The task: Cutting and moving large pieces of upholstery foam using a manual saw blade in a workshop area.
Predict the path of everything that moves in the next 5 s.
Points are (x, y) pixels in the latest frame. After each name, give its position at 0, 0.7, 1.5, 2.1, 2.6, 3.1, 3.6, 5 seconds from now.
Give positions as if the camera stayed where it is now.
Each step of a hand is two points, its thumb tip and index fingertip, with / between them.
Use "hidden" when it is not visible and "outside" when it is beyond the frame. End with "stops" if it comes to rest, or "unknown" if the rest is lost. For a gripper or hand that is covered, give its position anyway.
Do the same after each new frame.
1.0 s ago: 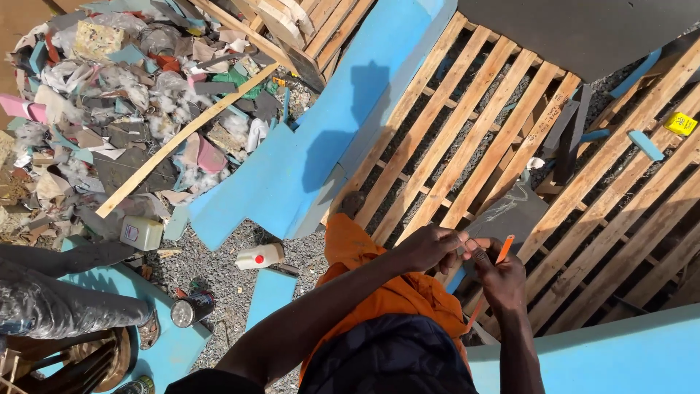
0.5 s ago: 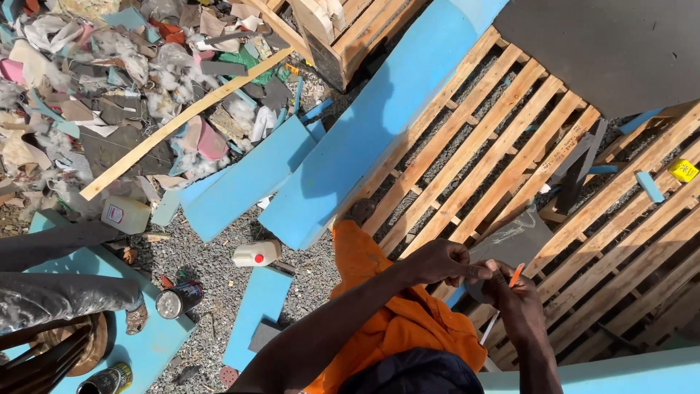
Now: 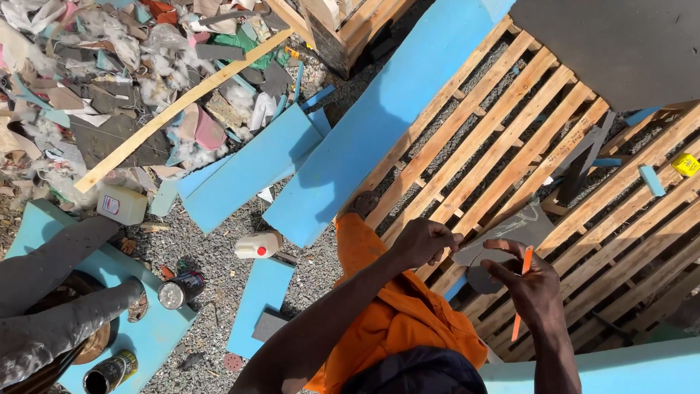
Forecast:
orange hacksaw blade: (522, 293) (504, 307) outside (478, 385) (495, 385) (504, 393) outside outside
left hand: (463, 236)/(455, 254) (483, 241)/(470, 246) (511, 282)/(503, 275) (508, 360)/(495, 352) (516, 371)/(504, 363) (540, 329)/(528, 325) (556, 306)/(552, 288) (535, 322)/(521, 315)
right hand: (486, 262)/(487, 247) (482, 271)/(482, 275) (487, 372)/outside (498, 369)/outside (502, 366)/(490, 389) (539, 391)/(513, 392) (534, 384)/(506, 392) (523, 382)/outside

